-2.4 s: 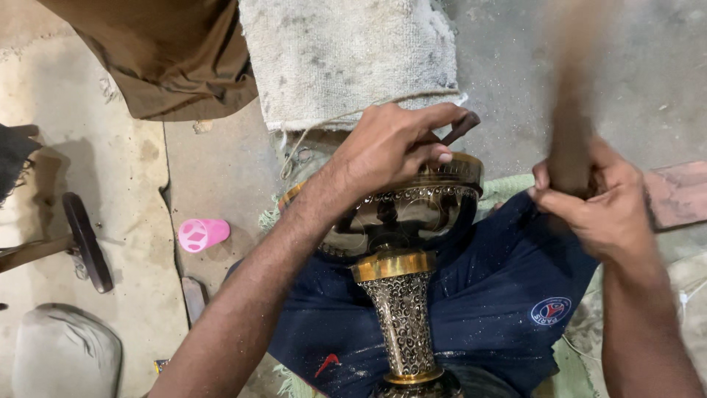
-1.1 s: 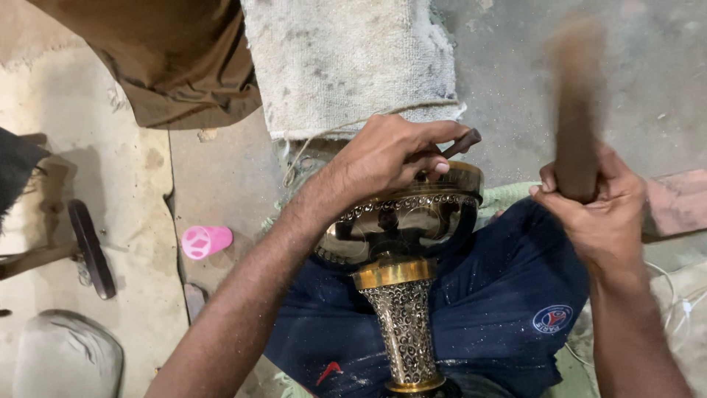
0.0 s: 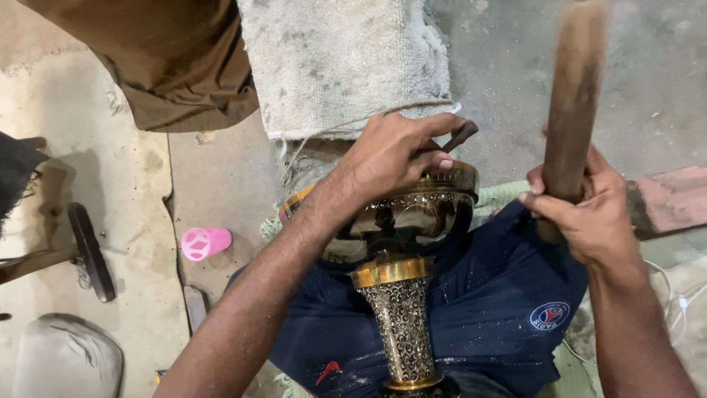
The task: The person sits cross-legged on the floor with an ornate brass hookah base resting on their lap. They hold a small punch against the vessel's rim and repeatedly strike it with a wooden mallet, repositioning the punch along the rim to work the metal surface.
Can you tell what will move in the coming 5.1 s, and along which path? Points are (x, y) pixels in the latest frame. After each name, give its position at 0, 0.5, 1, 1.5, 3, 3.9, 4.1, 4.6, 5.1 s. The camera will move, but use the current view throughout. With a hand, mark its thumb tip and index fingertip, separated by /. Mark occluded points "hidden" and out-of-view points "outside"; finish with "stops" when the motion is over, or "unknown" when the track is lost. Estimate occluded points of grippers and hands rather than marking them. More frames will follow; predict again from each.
wooden mallet stick: (572, 116) (525, 139) (557, 120) (583, 108) (426, 151) (409, 105) (414, 96) (444, 89) (437, 90)
small metal punch: (456, 138) (458, 140) (459, 142) (460, 136) (297, 170) (334, 163) stops
left hand: (451, 157)/(458, 127) (453, 162)/(462, 130) (453, 161)/(467, 130) (453, 159)/(465, 127) (306, 186)/(302, 156) (334, 188)/(333, 160) (333, 184)/(329, 155) (330, 185)/(323, 152) (331, 185)/(323, 153)
right hand: (527, 198)/(542, 137) (526, 197)/(542, 142) (530, 196)/(542, 149) (540, 184)/(564, 137) (464, 206)/(452, 144) (468, 126)/(464, 108) (473, 114)/(471, 100) (430, 123)/(424, 104) (473, 118)/(464, 105)

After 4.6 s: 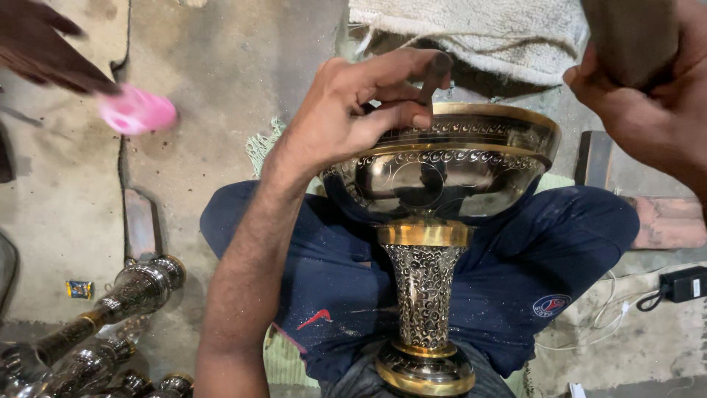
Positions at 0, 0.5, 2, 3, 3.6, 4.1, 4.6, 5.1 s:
wooden mallet stick: (630, 33) (579, 35) outside (494, 52) (501, 38) outside (472, 37) (478, 60)
small metal punch: (434, 80) (435, 84) (413, 80) (414, 89) (409, 75) (395, 80) (394, 85) (394, 92)
left hand: (420, 112)/(436, 64) (418, 113)/(440, 64) (410, 116)/(417, 69) (407, 113)/(417, 75) (404, 109)/(411, 63) (395, 112)/(398, 63) (393, 109)/(397, 71) (395, 115)/(401, 84)
right hand: (574, 73)/(589, 44) (603, 85)/(609, 66) (566, 97)/(563, 6) (559, 91)/(552, 16) (573, 99)/(560, 7) (558, 88)/outside (565, 86)/(535, 11) (565, 90)/(534, 24)

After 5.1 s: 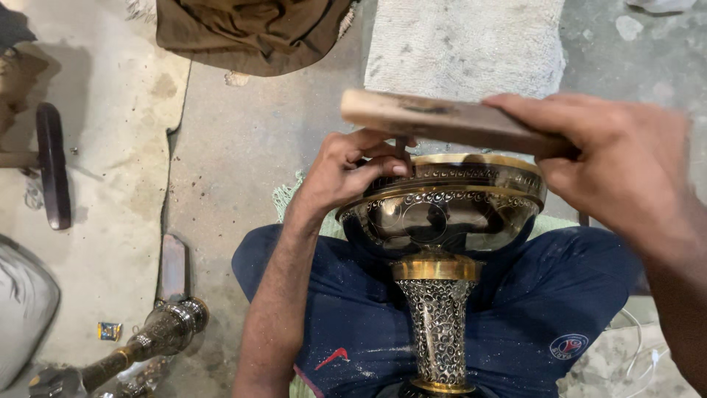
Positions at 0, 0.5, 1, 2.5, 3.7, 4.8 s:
wooden mallet stick: (464, 124) (535, 86) (451, 88) (455, 104) (484, 111) (477, 90)
small metal punch: (400, 148) (400, 137) (380, 142) (383, 140) (381, 151) (378, 144)
left hand: (401, 166)/(405, 142) (399, 161)/(400, 125) (388, 164)/(392, 132) (388, 162)/(392, 137) (382, 169)/(387, 135) (383, 165)/(388, 134)
right hand: (536, 144)/(502, 98) (542, 135)/(525, 75) (519, 134)/(491, 48) (529, 127)/(505, 77) (536, 126)/(523, 108) (548, 113)/(539, 93)

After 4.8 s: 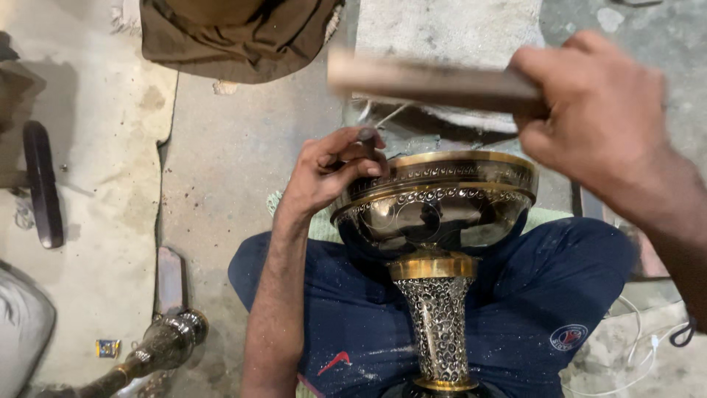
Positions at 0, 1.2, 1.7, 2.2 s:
wooden mallet stick: (464, 86) (564, 265) (491, 344) (494, 346)
small metal punch: (369, 145) (311, 188) (315, 199) (312, 192)
ornate brass hookah base: (434, 251) (421, 250) stops
left hand: (375, 166)/(378, 135) (321, 195)/(322, 177) (326, 208)/(327, 183) (320, 205)/(320, 184)
right hand: (535, 105)/(525, 86) (527, 294)/(531, 286) (510, 371)/(484, 373) (494, 371)/(464, 352)

